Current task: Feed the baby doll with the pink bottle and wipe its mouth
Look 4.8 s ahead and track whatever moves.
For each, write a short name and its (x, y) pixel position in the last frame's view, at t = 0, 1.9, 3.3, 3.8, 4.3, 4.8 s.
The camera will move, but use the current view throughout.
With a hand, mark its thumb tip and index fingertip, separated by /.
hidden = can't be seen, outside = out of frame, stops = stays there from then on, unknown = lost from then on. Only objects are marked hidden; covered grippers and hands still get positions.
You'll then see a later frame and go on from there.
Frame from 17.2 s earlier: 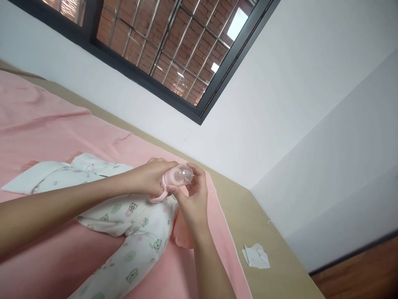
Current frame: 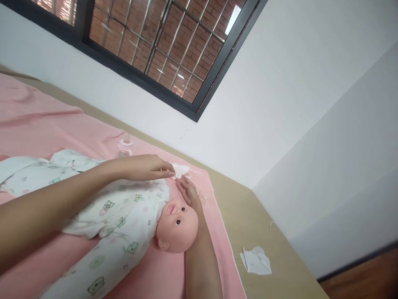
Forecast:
white tissue: (180, 170) (161, 192) (162, 203) (162, 205) (162, 209) (168, 205)
left hand: (175, 174)/(173, 179) (168, 185)/(164, 185) (157, 192)/(169, 204) (155, 194)/(168, 212) (158, 199)/(170, 218) (163, 194)/(173, 207)
right hand: (181, 181)/(182, 175) (187, 168)/(191, 161) (182, 185)/(182, 185) stops

